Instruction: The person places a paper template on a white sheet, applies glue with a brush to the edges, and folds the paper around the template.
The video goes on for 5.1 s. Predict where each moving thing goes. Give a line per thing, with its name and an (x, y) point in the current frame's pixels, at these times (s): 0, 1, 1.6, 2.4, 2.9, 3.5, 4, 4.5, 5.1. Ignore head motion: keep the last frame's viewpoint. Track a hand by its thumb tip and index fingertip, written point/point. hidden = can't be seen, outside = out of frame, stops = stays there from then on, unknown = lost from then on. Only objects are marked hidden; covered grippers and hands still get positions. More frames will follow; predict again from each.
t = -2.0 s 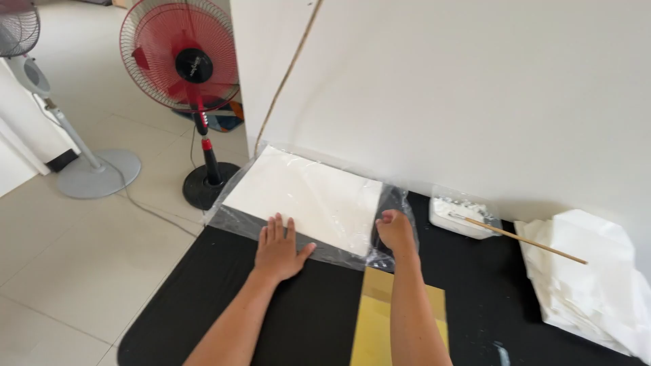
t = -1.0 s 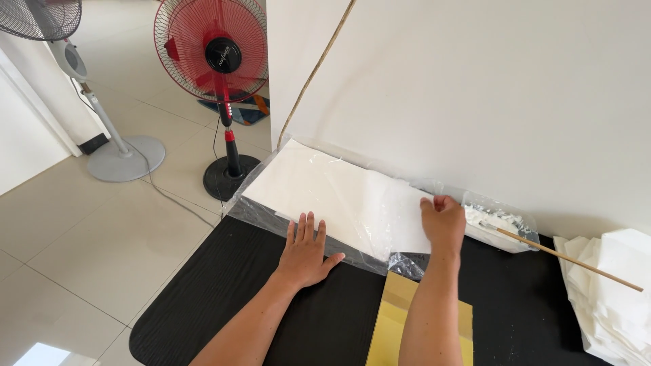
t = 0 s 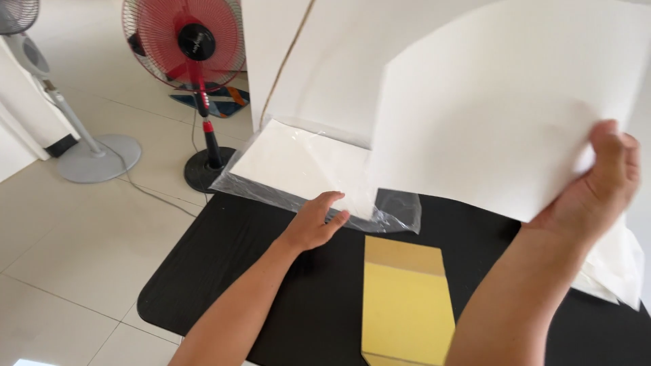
white paper sheet: (503, 112) outside (345, 365) (356, 344) (359, 347) (371, 342) stops
yellow cardboard template: (407, 300) (414, 307) (415, 294) (387, 304) (389, 282) stops
left hand: (347, 214)/(344, 195) (241, 309)/(239, 295) (287, 299)/(282, 279) (345, 351)/(328, 302) (343, 358)/(338, 320) (354, 357)/(332, 307) (356, 361)/(352, 322) (350, 362)/(348, 324) outside/(350, 319)
right hand: (602, 123)/(601, 151) outside/(428, 358) (458, 340)/(450, 333) (437, 359)/(428, 351) (407, 316)/(427, 279) (410, 354)/(419, 333) (396, 359)/(416, 333) (392, 360)/(420, 330) outside/(405, 325)

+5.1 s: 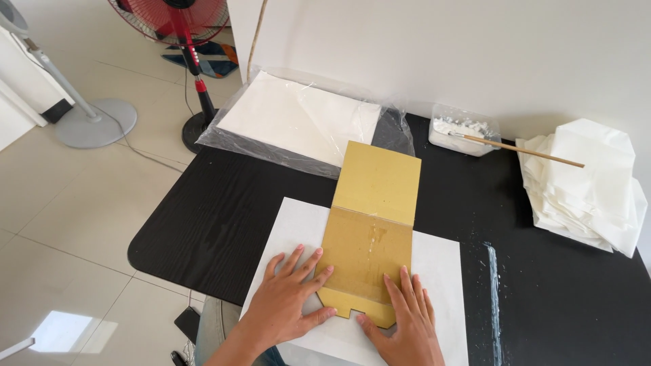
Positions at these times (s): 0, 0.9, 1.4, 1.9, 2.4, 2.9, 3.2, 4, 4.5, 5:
white paper sheet: (354, 290) (358, 288) (361, 296) (372, 301) (371, 297) (370, 294) (369, 296) (373, 292) (371, 292) (371, 298)
left hand: (335, 310)/(331, 269) (257, 296)/(246, 310) (292, 226)/(279, 241) (364, 242)/(356, 253) (363, 243)/(350, 258) (364, 244)/(351, 259) (365, 249)/(354, 264) (367, 266)/(365, 233) (372, 279)/(367, 244) (380, 308)/(368, 244)
right hand: (359, 315)/(387, 274) (358, 310)/(387, 273) (358, 308)/(389, 275) (375, 301)/(390, 276) (375, 312)/(387, 277) (373, 316)/(372, 301) (367, 323)/(369, 305) (366, 322)/(374, 289) (368, 321)/(376, 277) (381, 302)/(380, 273)

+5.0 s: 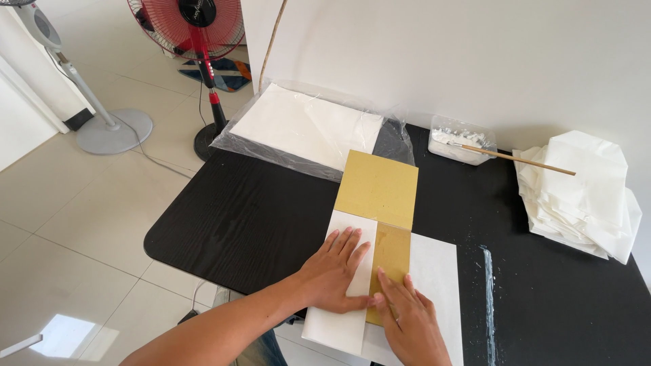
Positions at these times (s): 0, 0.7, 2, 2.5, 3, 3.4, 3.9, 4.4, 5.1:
white paper sheet: (369, 291) (370, 293) hidden (366, 313) (370, 307) (374, 300) (377, 302) (369, 301) (364, 299)
yellow cardboard template: (376, 229) (376, 229) (376, 229) (375, 246) (378, 243) (382, 235) (384, 235) (385, 227) (385, 227)
left hand: (378, 301)/(368, 243) (352, 352)/(360, 284) (357, 286)/(358, 246) (346, 302)/(351, 257) (361, 293)/(366, 242) (384, 289)/(396, 238) (385, 286)/(398, 239) (340, 278)/(348, 239) (356, 282)/(362, 246)
right hand: (379, 297)/(379, 271) (368, 270)/(371, 249) unknown

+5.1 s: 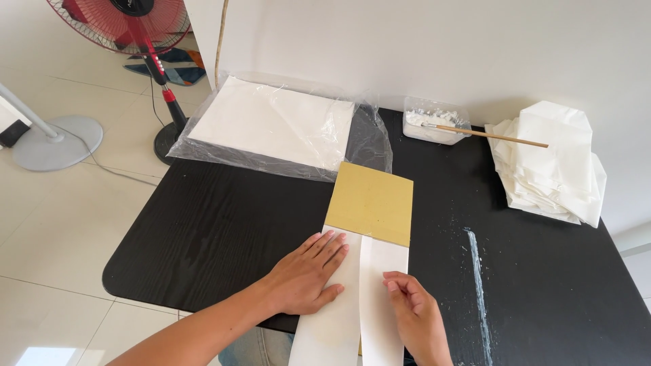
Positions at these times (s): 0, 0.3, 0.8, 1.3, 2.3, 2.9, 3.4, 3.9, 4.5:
white paper sheet: (354, 303) (355, 306) (364, 291) (376, 271) (377, 268) (377, 268) (377, 268) (377, 268) (376, 276)
yellow cardboard template: (367, 226) (369, 228) (372, 217) (387, 200) stops
left hand: (344, 287)/(346, 247) (358, 294)/(363, 247) (375, 304)/(378, 249) (381, 283)/(386, 228) (374, 250)/(381, 219) (370, 236)/(380, 220) (381, 263)/(379, 222) (382, 259)/(377, 223) (382, 242)/(379, 204)
right hand: (393, 284)/(381, 279) (377, 295)/(376, 281) (384, 278)/(382, 258) (408, 290)/(404, 266) outside (337, 338)/(320, 281) outside/(338, 337) outside/(396, 356) (423, 350)/(425, 319)

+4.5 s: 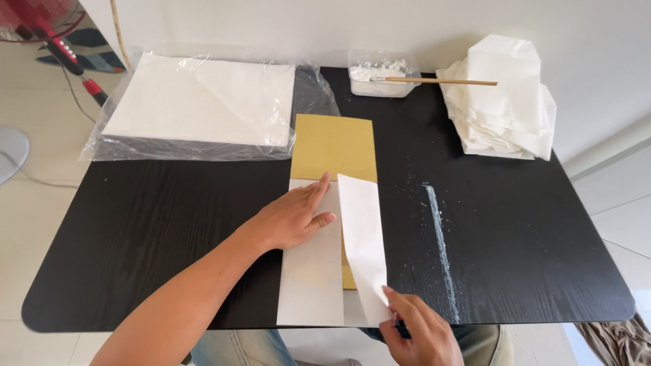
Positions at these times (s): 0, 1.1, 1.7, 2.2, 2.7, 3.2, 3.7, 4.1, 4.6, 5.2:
white paper sheet: (336, 251) (355, 256) (352, 247) (358, 252) stops
wooden glue brush: (433, 80) (433, 80) (433, 80) (432, 86) (443, 74) (432, 80) (469, 71) (461, 92) (537, 201) (497, 262)
left hand: (333, 217)/(327, 176) (410, 202)/(404, 181) (410, 191)/(407, 176) (412, 197)/(408, 179) (409, 199)/(406, 182) (408, 199)/(406, 183) (405, 197)/(403, 184) (404, 198)/(402, 189) (403, 201)/(408, 183) (407, 205)/(410, 196)
right hand: (388, 318)/(386, 288) (512, 128)/(503, 128) (441, 76)/(436, 95) (449, 69)/(434, 76) (448, 69)/(440, 70) (439, 73)/(431, 75) (485, 57)/(471, 67) (478, 81)/(468, 85) (565, 210)/(545, 200) (514, 280)/(503, 260)

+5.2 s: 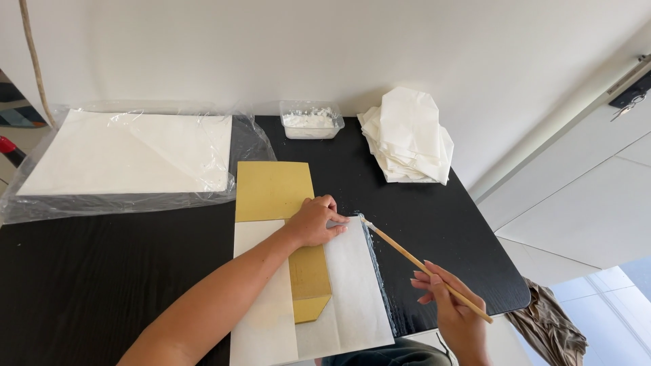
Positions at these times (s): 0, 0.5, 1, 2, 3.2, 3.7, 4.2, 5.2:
wooden glue brush: (423, 267) (413, 266) (426, 292) (410, 261) (457, 317) (470, 353) (470, 335) outside
right hand: (434, 279)/(425, 263) (421, 275)/(412, 262) (436, 298)/(426, 288) (420, 277)/(407, 258) (467, 319)/(455, 314) (476, 347)/(468, 350) (480, 330)/(467, 332) outside

